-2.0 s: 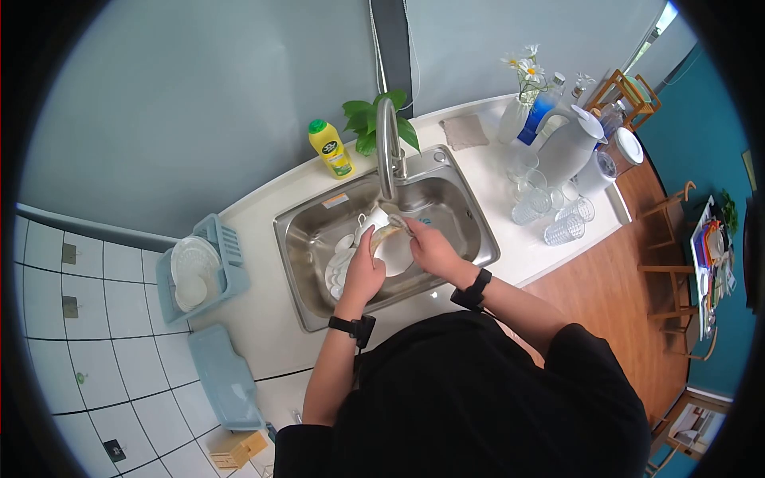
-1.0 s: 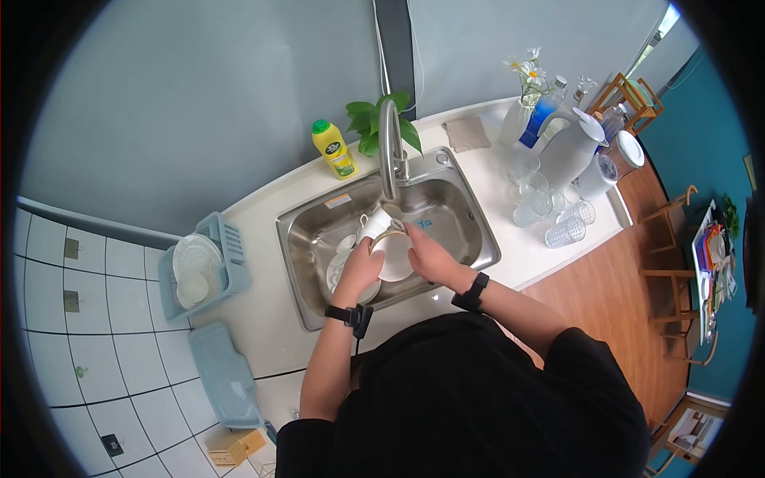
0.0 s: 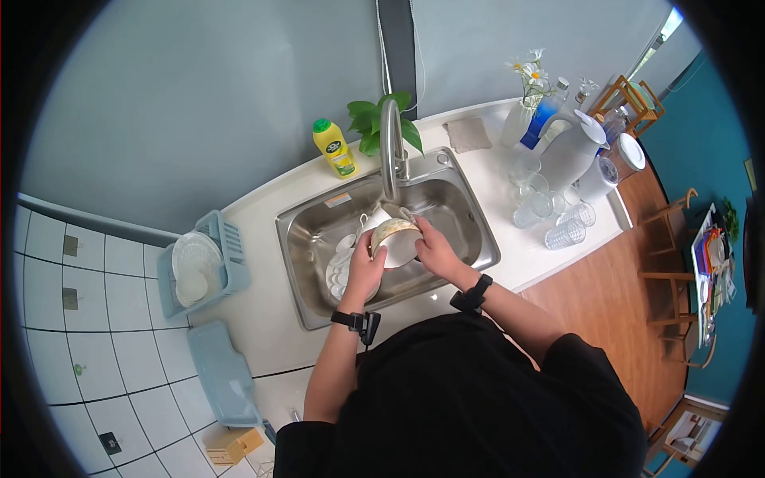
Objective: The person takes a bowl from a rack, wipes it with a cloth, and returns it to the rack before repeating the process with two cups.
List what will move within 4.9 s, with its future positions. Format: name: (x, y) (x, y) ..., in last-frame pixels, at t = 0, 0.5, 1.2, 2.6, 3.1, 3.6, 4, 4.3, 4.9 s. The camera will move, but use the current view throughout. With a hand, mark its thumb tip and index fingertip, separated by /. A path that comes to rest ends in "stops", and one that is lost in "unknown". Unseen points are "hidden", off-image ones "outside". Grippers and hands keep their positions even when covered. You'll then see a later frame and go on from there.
small bowl with yellow floral pattern: (396, 241) (386, 245) (390, 239) (399, 252) (385, 261) (399, 264) (403, 254) (387, 247) (386, 254)
gray dishcloth: (399, 214) (393, 225) (397, 212) (395, 225) (385, 242) (413, 250) (415, 269) (410, 262) (395, 233)
left hand: (384, 247)/(378, 229) (382, 250)/(381, 229) (385, 246)/(373, 225) (389, 248)/(400, 241) (392, 260)/(398, 256) (390, 255)/(408, 264) (409, 262)/(410, 260) (394, 241)/(396, 242) (362, 235)/(384, 231)
right hand: (421, 243)/(409, 218) (397, 255)/(375, 236) (421, 241)/(409, 215) (422, 251)/(405, 217) (410, 271)/(387, 249) (415, 249)/(397, 237) (417, 249)/(402, 242) (417, 254)/(406, 240) (417, 254)/(395, 229)

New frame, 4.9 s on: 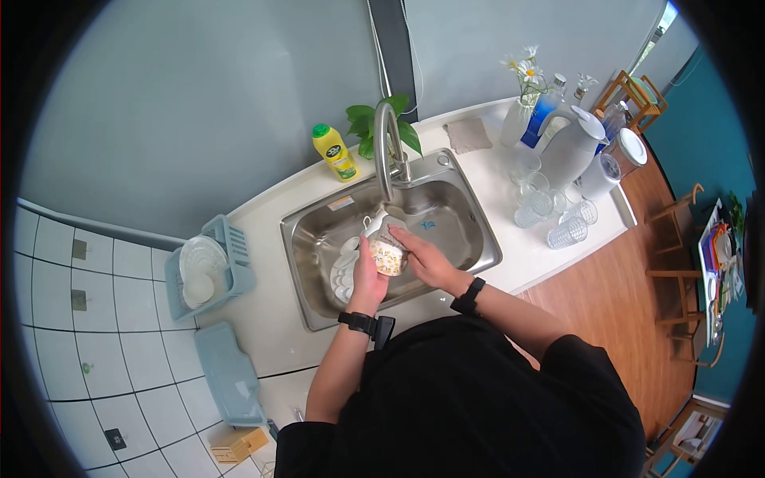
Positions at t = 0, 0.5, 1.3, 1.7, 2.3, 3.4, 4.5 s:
small bowl with yellow floral pattern: (386, 256) (390, 262) (392, 258) (409, 264) (436, 246) (323, 291) (175, 302)
gray dishcloth: (394, 234) (393, 233) (429, 267) (487, 184) stops
left hand: (361, 237)/(383, 233) (371, 237)/(387, 233) (392, 241)/(396, 257) (421, 264)/(407, 273) (444, 269)/(444, 258) (310, 302)/(304, 295) (170, 301)/(162, 297)
right hand: (416, 254)/(392, 230) (407, 253)/(384, 236) (444, 257)/(430, 246) (503, 184)/(497, 175) (445, 242)/(440, 238) (341, 311)/(331, 300) (196, 302)/(195, 291)

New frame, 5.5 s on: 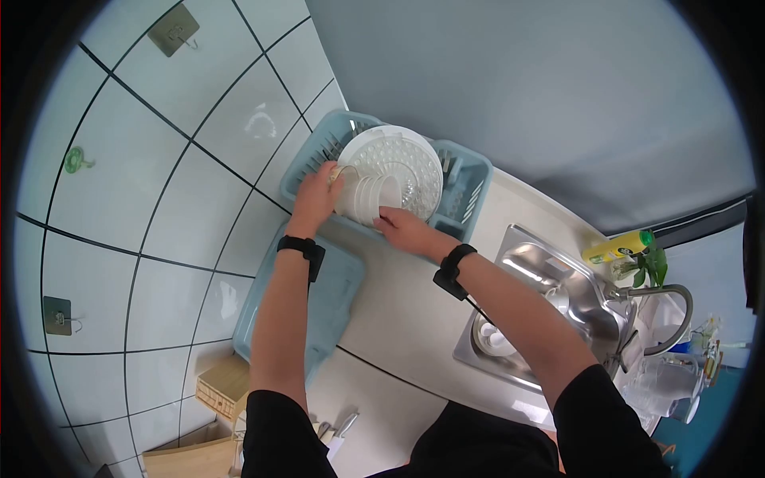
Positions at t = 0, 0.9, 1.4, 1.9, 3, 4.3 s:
stack of small white bowls: (375, 197) (381, 202) (391, 207) stops
left hand: (344, 179)/(336, 164) (357, 189)/(345, 174) (493, 344)/(492, 340) (516, 366)/(511, 365) stops
right hand: (376, 222)/(379, 225) (385, 229)/(387, 223) (559, 336)/(551, 330) (593, 400)/(591, 397) stops

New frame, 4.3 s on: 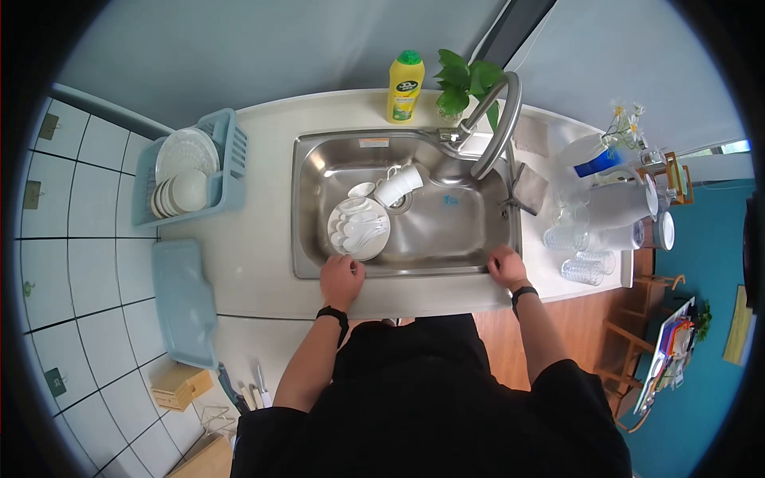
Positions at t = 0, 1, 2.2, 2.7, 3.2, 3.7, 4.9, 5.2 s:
white cup with handle: (409, 178) (409, 178) (409, 178) (409, 178) (404, 179) (430, 191) (456, 230) (464, 225)
left hand: (357, 263)/(352, 268) (357, 263)/(352, 267) (355, 261)/(351, 267) (360, 251)/(340, 231) (399, 191)/(399, 168) (397, 193)/(398, 171) (451, 222)/(460, 225) (465, 223)/(460, 213)
right hand: (492, 259)/(493, 260) (493, 259)/(494, 260) (492, 258)/(494, 258) (483, 243)/(481, 235) (413, 181)/(405, 164) (428, 201)/(440, 182) (491, 244)/(498, 204) (515, 209)/(527, 179)

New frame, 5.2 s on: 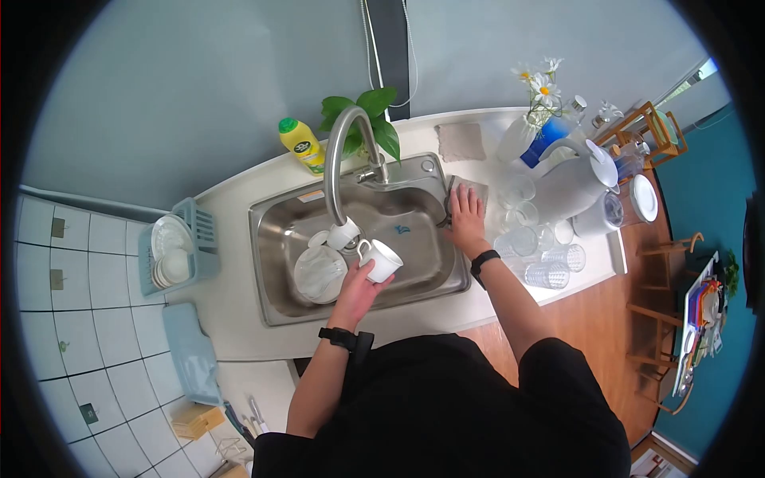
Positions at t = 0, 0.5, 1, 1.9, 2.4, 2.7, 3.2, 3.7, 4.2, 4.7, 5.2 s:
gray dishcloth: (467, 198) (400, 259) (395, 274) (338, 278) (352, 284) (356, 285) (348, 289) (337, 292) (352, 303) (354, 288) (339, 292)
white cup with handle: (381, 261) (385, 270) (378, 273) (319, 276) (324, 280) (324, 288) (330, 284) (326, 286) (332, 291) (321, 288) (327, 282)
left hand: (371, 261)/(374, 250) (374, 266)/(381, 260) (370, 262)/(377, 257) (316, 268)/(319, 257) (332, 287)/(323, 262) (332, 306)/(327, 274) (319, 274)/(340, 281) (305, 268)/(328, 262) (320, 278)/(341, 285) (307, 286)/(317, 267) (306, 270)/(335, 280)
right hand: (452, 226)/(455, 192) (412, 267)/(402, 252) (400, 296)/(382, 276) (340, 303)/(324, 287) (340, 292)/(333, 282) (347, 294)/(340, 289) (340, 301)/(333, 294) (349, 312)/(328, 304) (356, 317)/(338, 308) (344, 294)/(337, 285) (346, 308)/(332, 297)

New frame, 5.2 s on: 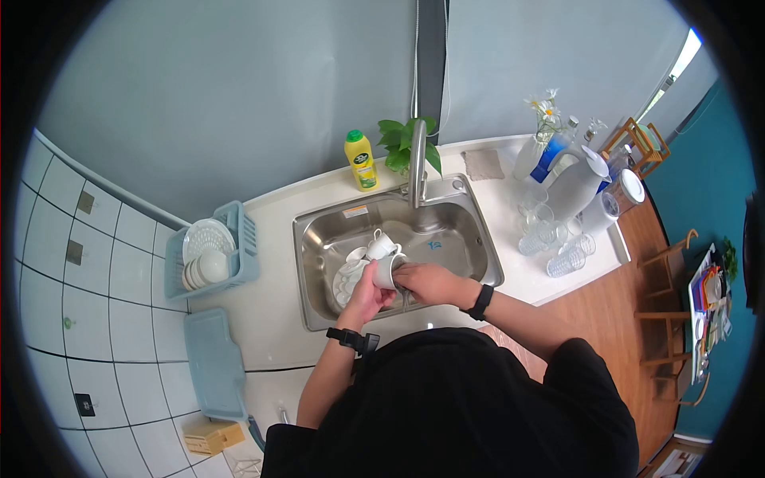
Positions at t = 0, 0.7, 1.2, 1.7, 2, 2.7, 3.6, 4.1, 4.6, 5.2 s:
gray dishcloth: (400, 277) (412, 246) (403, 274) (403, 255) (378, 259) (382, 250) (389, 244) (392, 242) (390, 240) (405, 246)
white cup with handle: (386, 272) (379, 265) (390, 272) (376, 262) (362, 260) (366, 264) (370, 255) (372, 250) (370, 249) (385, 248)
left hand: (368, 260)/(393, 271) (359, 257)/(380, 254) (375, 259)/(387, 259) (364, 255)/(371, 249) (357, 253)/(374, 249) stops
right hand: (411, 287)/(396, 279) (419, 263)/(405, 254) (413, 291)/(392, 283) (406, 265)/(398, 265) (398, 289)/(368, 264) (402, 277)/(375, 252) (408, 275)/(383, 244) (411, 260)/(389, 235) (413, 265)/(389, 237) (407, 255)/(398, 254)

